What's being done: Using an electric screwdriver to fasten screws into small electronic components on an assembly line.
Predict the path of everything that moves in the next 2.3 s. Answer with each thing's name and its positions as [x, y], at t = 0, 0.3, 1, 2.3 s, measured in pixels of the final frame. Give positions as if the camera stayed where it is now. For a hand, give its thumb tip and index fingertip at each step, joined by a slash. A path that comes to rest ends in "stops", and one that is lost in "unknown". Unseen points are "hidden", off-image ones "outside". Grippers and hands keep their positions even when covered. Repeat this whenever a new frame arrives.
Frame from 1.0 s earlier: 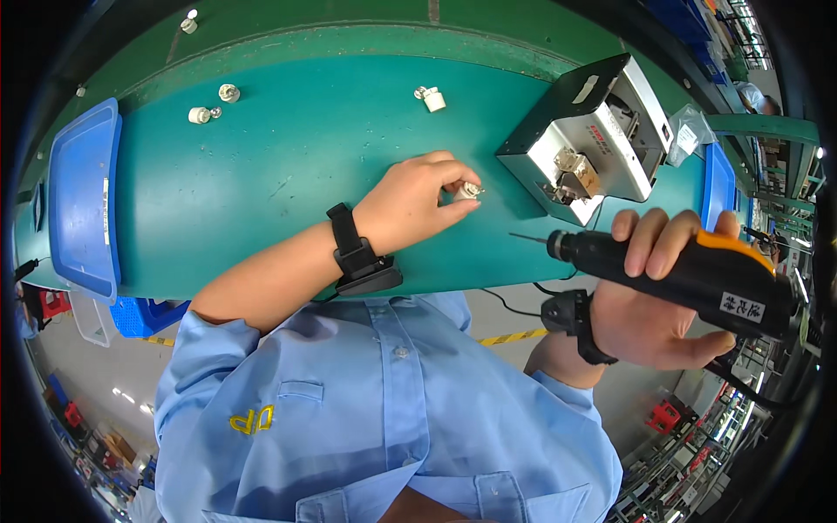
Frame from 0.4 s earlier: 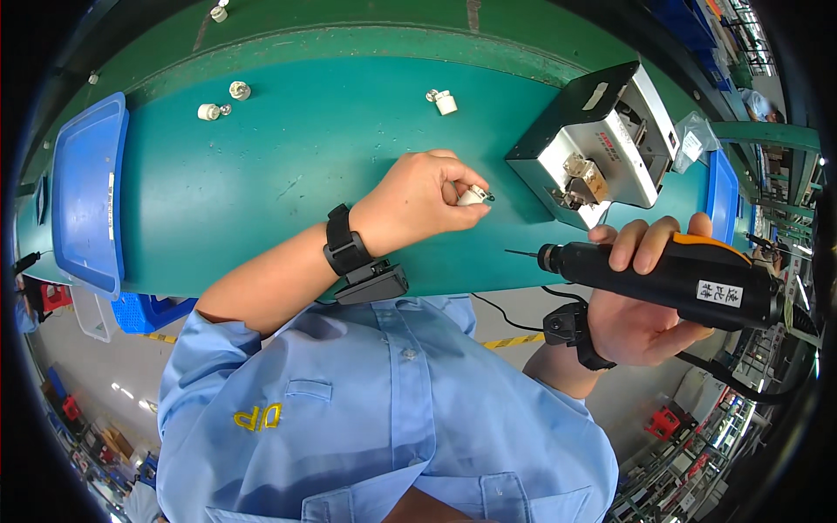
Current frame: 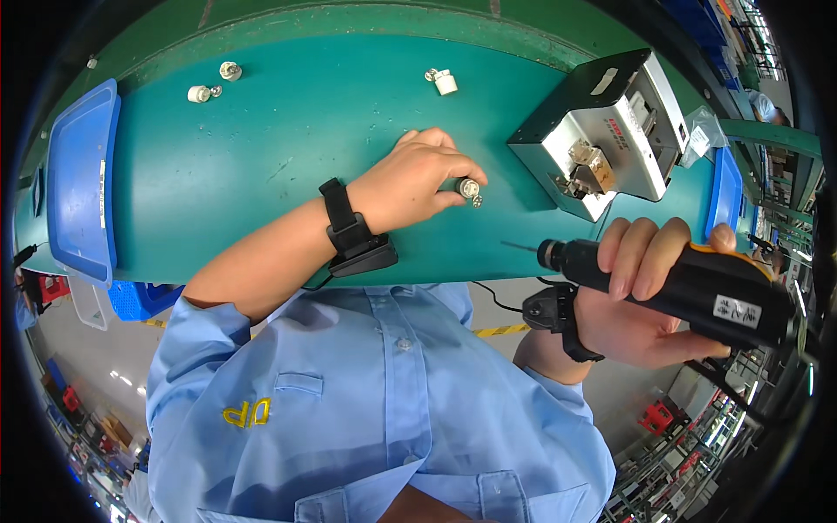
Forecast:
black and orange electric screwdriver: [677, 282] [652, 262] [600, 279] [698, 312]
left hand: [460, 207]/[474, 186] [458, 204]/[475, 184] [466, 200]/[476, 184] [432, 120]/[430, 112]
right hand: [725, 365]/[726, 207] [689, 366]/[698, 185] [654, 364]/[629, 185] [723, 406]/[762, 286]

